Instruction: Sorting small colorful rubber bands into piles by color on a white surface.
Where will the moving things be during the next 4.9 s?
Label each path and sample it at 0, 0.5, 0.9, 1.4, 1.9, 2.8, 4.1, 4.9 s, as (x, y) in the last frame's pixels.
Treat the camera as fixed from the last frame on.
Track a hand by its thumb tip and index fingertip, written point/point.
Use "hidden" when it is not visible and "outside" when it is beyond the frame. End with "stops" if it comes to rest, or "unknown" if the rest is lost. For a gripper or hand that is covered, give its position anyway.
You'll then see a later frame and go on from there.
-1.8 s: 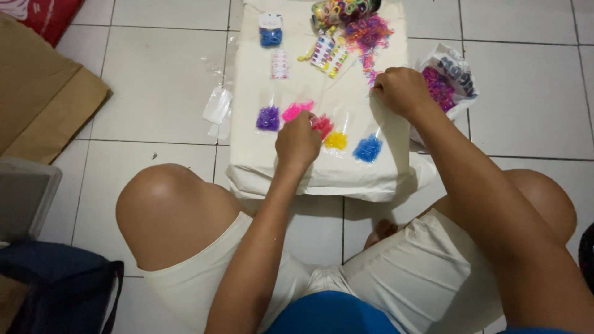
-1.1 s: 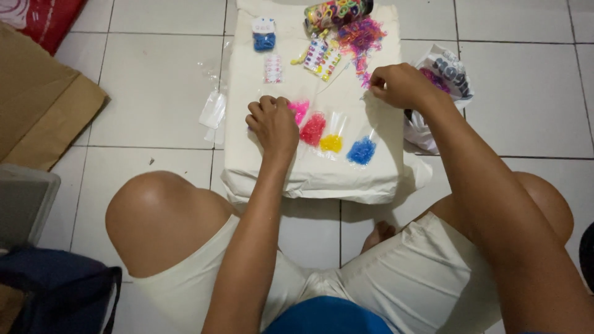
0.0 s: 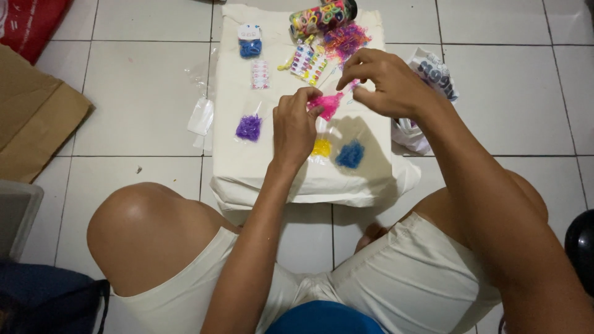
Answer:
small bag of pink rubber bands: (326, 105) (330, 105) (307, 99) (272, 114) (263, 116) stops
small clear bag of blue rubber bands: (350, 155) (350, 155) (350, 155) (350, 155) (350, 155) (352, 148) (344, 128) (360, 138)
left hand: (322, 108)/(318, 97) (328, 109)/(330, 95) (302, 105)/(303, 93) (267, 120)/(265, 103) (344, 153)/(330, 132) (348, 154)/(341, 141) (352, 135)/(350, 116) (311, 138)/(299, 123)
right hand: (359, 94)/(346, 92) (364, 102)/(344, 96) (368, 79)/(357, 76) (362, 92)/(361, 91) (357, 105)/(357, 101) (361, 123)/(363, 129) (363, 126)/(358, 122) (363, 92)/(365, 89)

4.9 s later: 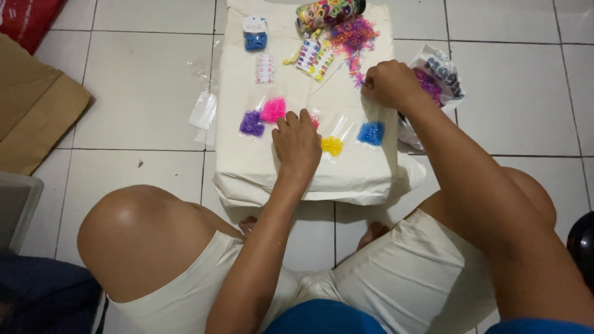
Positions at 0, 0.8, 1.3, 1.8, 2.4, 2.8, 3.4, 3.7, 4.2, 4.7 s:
small bag of purple rubber bands: (251, 123) (256, 118) (242, 105) (320, 114) (324, 119) (320, 114) (298, 105) (285, 103) stops
left hand: (315, 135)/(304, 120) (258, 125)/(237, 108) (250, 115)/(237, 103) (323, 129)/(317, 102) (332, 131)/(326, 101) (332, 124)/(324, 104) (310, 111)/(300, 97) (297, 110)/(286, 96) stops
right hand: (368, 90)/(370, 87) (374, 79)/(376, 82) (353, 77)/(358, 81) (353, 93)/(354, 90) (363, 123)/(335, 112) (370, 94)/(339, 90) (367, 74)/(363, 71) (362, 78)/(365, 73) (372, 73)/(369, 68) (369, 71)/(367, 68)

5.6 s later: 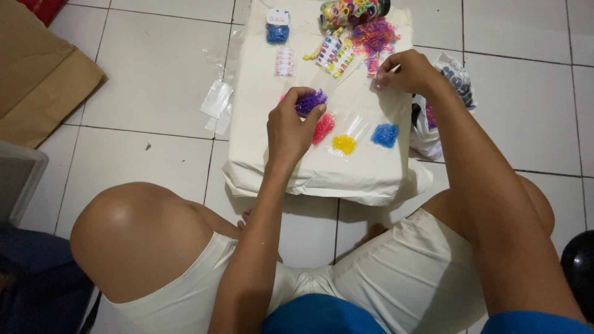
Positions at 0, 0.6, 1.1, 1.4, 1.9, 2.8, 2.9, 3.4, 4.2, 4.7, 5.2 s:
small bag of purple rubber bands: (311, 102) (312, 103) (311, 102) (306, 111) (306, 113) (296, 124) stops
left hand: (321, 110)/(311, 97) (322, 111)/(311, 97) (320, 112)/(310, 98) (314, 121)/(303, 106) (311, 124)/(303, 110) (295, 132)/(286, 127) (294, 130)/(285, 128) (291, 130)/(285, 129) (290, 130)/(285, 128) (284, 131)/(284, 129) (290, 131)/(284, 127)
right hand: (379, 80)/(382, 76) (388, 78)/(387, 69) (387, 80)/(383, 74) (391, 83)/(389, 76) (362, 102)/(360, 99) (352, 98)/(351, 94) (358, 92)/(357, 87) (401, 65)/(401, 58) (386, 73)/(388, 70) (368, 83)/(368, 79) (361, 95)/(361, 93)

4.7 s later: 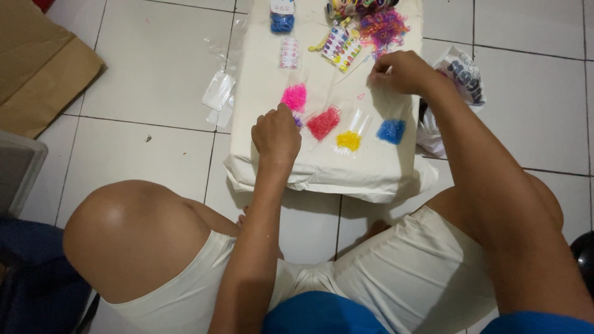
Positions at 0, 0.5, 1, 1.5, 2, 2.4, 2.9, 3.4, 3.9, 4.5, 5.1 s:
small bag of purple rubber bands: (297, 122) (297, 121) (298, 120) (291, 121) (280, 123) stops
small bag of red rubber bands: (324, 123) (324, 123) (324, 123) (324, 123) (327, 123) (328, 125) (337, 123) (344, 124) (343, 132) (312, 104) (328, 122)
left hand: (286, 126)/(286, 125) (292, 126)/(286, 122) (296, 127)/(287, 123) (286, 126)/(280, 118) (320, 143)/(310, 119) (326, 141)/(318, 117) (340, 143)/(332, 120) (340, 146)/(360, 115) (331, 154)/(368, 122) (318, 114)/(321, 91) (327, 130)/(322, 107)
right hand: (374, 79)/(373, 74) (366, 91)/(366, 89) (368, 94)/(367, 90) (372, 88)/(370, 87) (347, 111)/(346, 106) (345, 114)/(335, 116) (354, 118)/(351, 117) (394, 121)/(369, 111) (372, 131)/(355, 129) (398, 84)/(387, 78) (403, 68)/(401, 65)

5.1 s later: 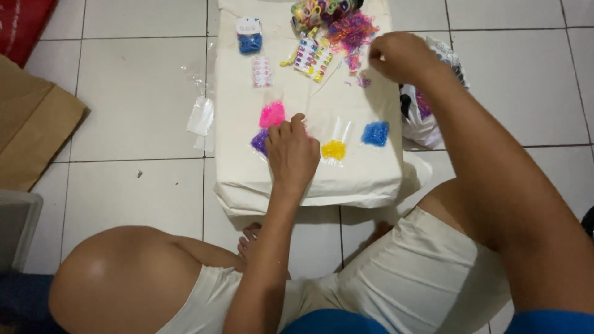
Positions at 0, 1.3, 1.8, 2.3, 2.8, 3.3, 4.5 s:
right hand: (376, 64)/(375, 61) (364, 82)/(368, 76) (357, 95)/(351, 88) (364, 83)/(356, 77) (359, 88)/(354, 85) (365, 83)/(361, 77) (358, 93)/(348, 84)

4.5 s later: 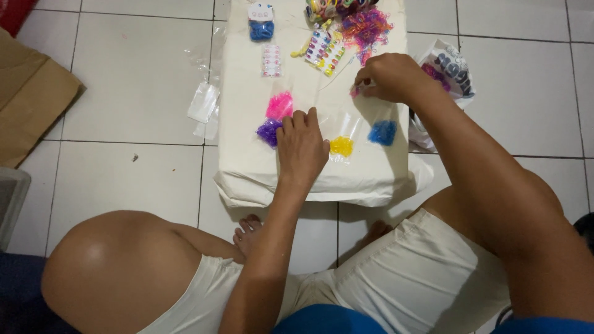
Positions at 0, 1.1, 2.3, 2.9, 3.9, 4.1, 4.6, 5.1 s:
small bag of pink rubber bands: (279, 105) (279, 105) (281, 104) (310, 93) (322, 105) (330, 92) (345, 88) (352, 116)
left hand: (321, 142)/(310, 112) (322, 142)/(312, 112) (286, 112)/(260, 99) (311, 108)/(304, 80) (331, 118)/(323, 86) (314, 126)/(304, 85) (338, 115)/(316, 61) (351, 150)/(358, 96)
right hand: (368, 93)/(360, 84) (364, 89)/(363, 86) (363, 92)/(366, 93) (355, 72)/(360, 70) (346, 110)/(337, 101) (344, 88)/(341, 91) (367, 77)/(362, 80) (368, 104)/(362, 105)

